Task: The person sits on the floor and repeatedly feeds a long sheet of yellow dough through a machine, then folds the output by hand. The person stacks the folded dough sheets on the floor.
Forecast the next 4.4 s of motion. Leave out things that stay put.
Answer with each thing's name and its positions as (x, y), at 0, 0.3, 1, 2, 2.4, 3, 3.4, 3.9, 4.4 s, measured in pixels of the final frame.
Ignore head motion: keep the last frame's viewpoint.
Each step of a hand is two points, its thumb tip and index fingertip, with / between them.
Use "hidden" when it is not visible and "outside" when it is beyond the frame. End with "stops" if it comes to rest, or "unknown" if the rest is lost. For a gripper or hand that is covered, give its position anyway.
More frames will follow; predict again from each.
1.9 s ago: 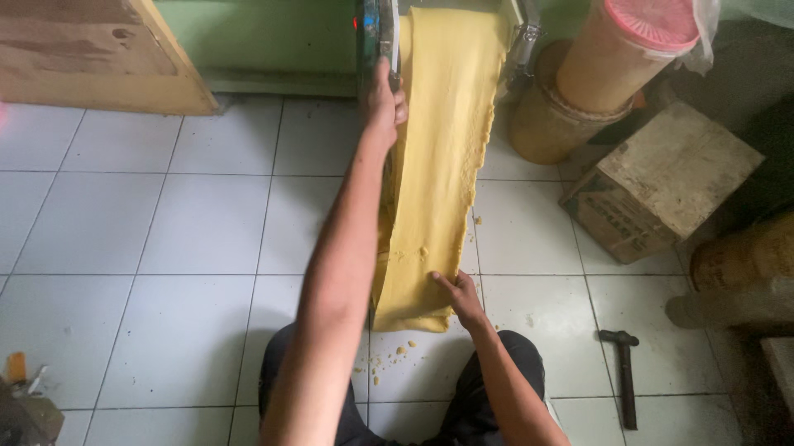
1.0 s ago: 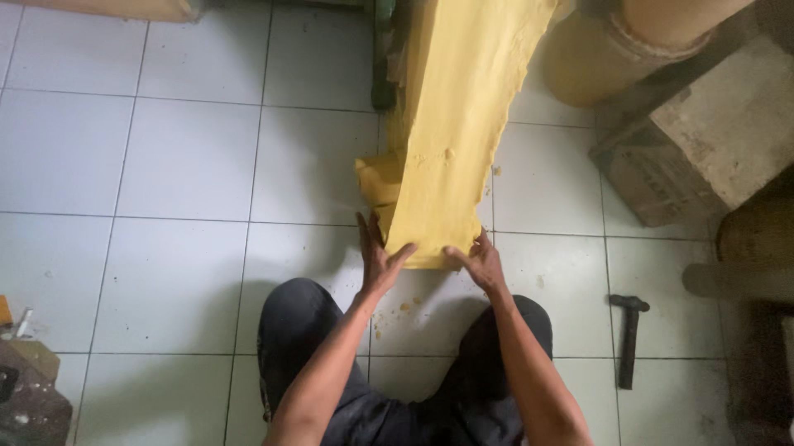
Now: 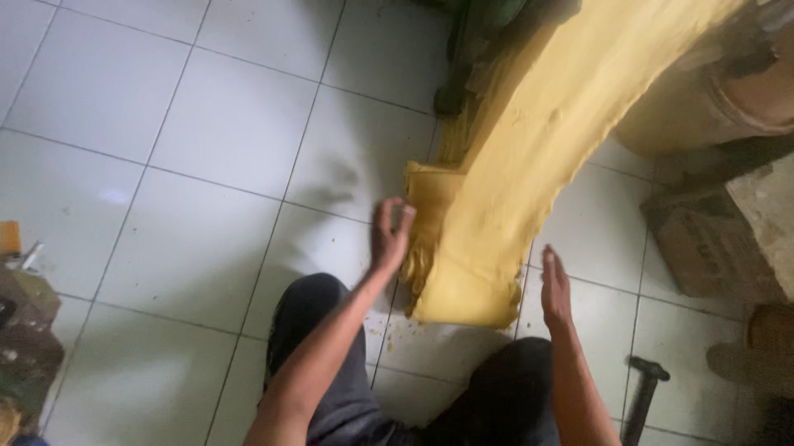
long yellow dough sheet: (521, 167) (521, 167) (550, 140) (557, 191) (574, 185) (522, 209) (495, 247) (539, 305) (579, 392)
left hand: (411, 209)/(400, 199) (411, 156)/(406, 139) (470, 141)/(465, 125) (451, 159)/(451, 145) (526, 99)/(518, 85) (455, 271)/(451, 266) (470, 319)/(470, 294) (510, 381)/(515, 374) (523, 434)/(512, 400)
right hand: (545, 254)/(547, 246) (543, 213)/(554, 212) (525, 208)/(530, 208) (530, 300)/(510, 296) (506, 319)/(508, 303) (479, 326)/(493, 290) (466, 359)/(469, 347) (508, 401)/(516, 381) (540, 415)/(516, 388)

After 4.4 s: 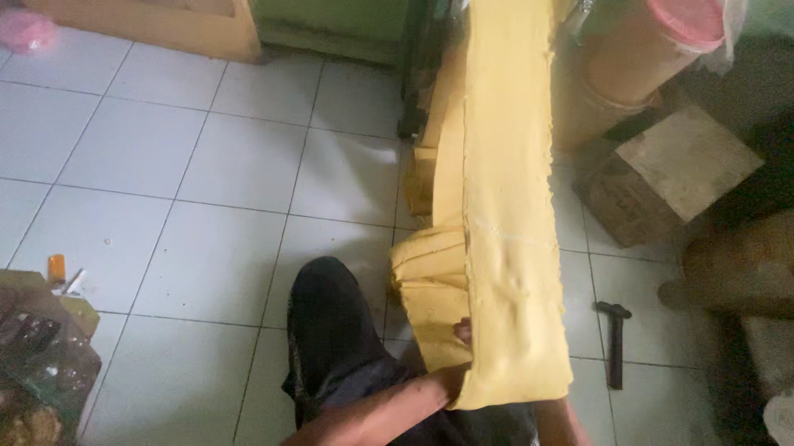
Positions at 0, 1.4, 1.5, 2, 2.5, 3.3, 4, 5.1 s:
long yellow dough sheet: (502, 217) (496, 208) (495, 201) (492, 197) (494, 197) (508, 202) (489, 202) (478, 191)
left hand: (499, 319)/(490, 306) (437, 312)/(449, 289) (436, 309)/(447, 287) (445, 304)/(448, 283) (449, 297)/(455, 266) (465, 356)/(475, 343) (490, 333)/(494, 327) (428, 262)/(427, 262)
right hand: (509, 304)/(490, 295) (499, 318)/(474, 311) (497, 327)/(472, 321) (497, 339)/(470, 334) (504, 337)/(475, 331) (530, 285)/(498, 276) (524, 289)/(504, 280) (480, 274)/(477, 270)

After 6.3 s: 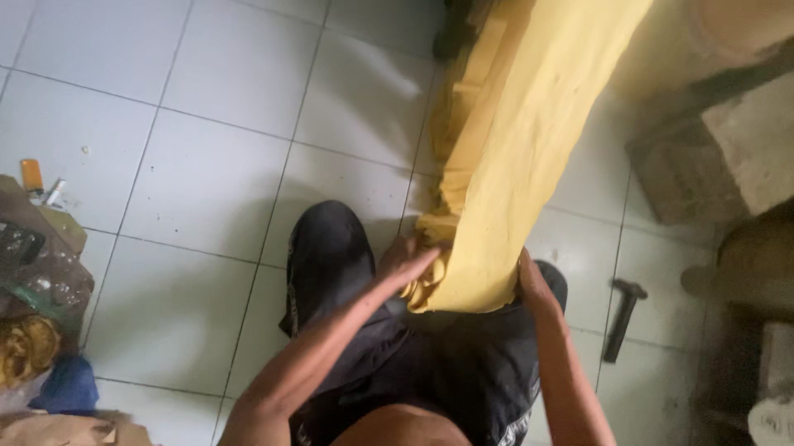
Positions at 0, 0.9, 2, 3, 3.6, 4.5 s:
long yellow dough sheet: (515, 161) (495, 157) (523, 148) (548, 170) (545, 189) (486, 198)
left hand: (438, 250)/(427, 251) (432, 238)/(431, 227) (470, 196)/(475, 182) (533, 341)/(550, 314) (463, 264)/(461, 225) (441, 302)/(445, 267)
right hand: (513, 247)/(493, 253) (482, 291)/(466, 286) (509, 251)/(496, 238) (527, 301)/(491, 282) (516, 324)/(485, 311) (491, 282)/(468, 278)

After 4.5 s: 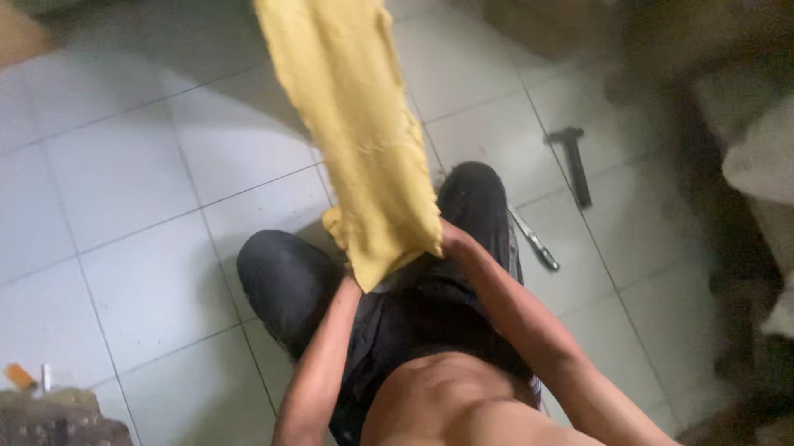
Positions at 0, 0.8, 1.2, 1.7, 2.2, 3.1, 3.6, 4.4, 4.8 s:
long yellow dough sheet: (366, 149) (382, 154) (383, 127) (385, 135) (386, 142) (374, 119) (368, 126) (374, 105) (364, 86)
left hand: (394, 255)/(381, 226) (436, 278)/(434, 242) (456, 291)/(462, 253) (439, 212)/(433, 184) (382, 232)/(357, 199) (380, 241)/(373, 220) (391, 242)/(389, 229) (381, 229)/(379, 216) (395, 237)/(398, 224)
right hand: (405, 212)/(389, 221) (413, 227)/(400, 229) (422, 256)/(404, 262) (429, 238)/(408, 242) (425, 232)/(406, 236) (419, 216)/(396, 221) (411, 197)/(390, 203) (431, 193)/(407, 202) (424, 170)/(395, 174)

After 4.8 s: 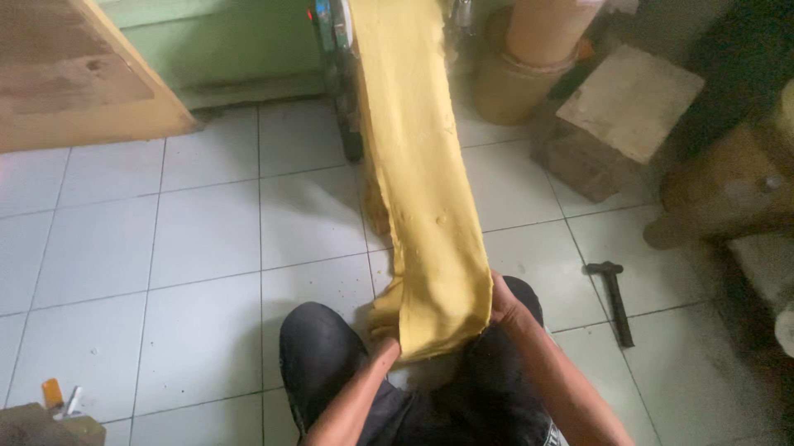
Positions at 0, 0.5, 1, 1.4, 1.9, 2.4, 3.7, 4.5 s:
long yellow dough sheet: (424, 186) (428, 202) (427, 215) (424, 211) (424, 202) (437, 211) (422, 220) (421, 211)
left hand: (433, 322)/(437, 309) (470, 361)/(474, 335) (465, 351)/(473, 326) (420, 314)/(409, 291) (434, 347)/(420, 321) (443, 341)/(431, 317) (460, 353)/(471, 338) (452, 345)/(465, 341)
right hand: (468, 263)/(441, 263) (458, 292)/(438, 292) (464, 368)/(444, 368) (455, 358)/(437, 357) (467, 331)/(445, 325) (494, 303)/(469, 293) (457, 300)/(436, 310) (454, 326)/(445, 317)

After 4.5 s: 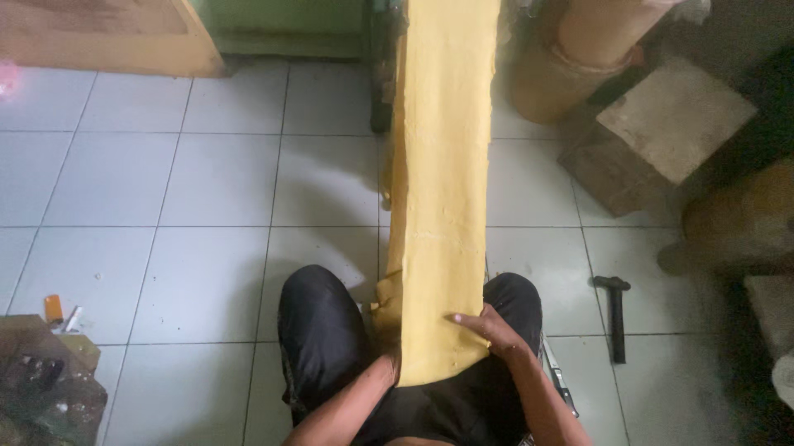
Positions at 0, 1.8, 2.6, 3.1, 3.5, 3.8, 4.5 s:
long yellow dough sheet: (440, 198) (448, 192) (440, 193) (460, 185) (459, 165) (447, 170) (459, 164)
right hand: (453, 318)/(446, 308) (454, 333)/(437, 332) (424, 356)/(410, 349) (481, 350)/(465, 345) (485, 318)/(470, 315) (479, 311)/(464, 308) (475, 283)/(459, 281)

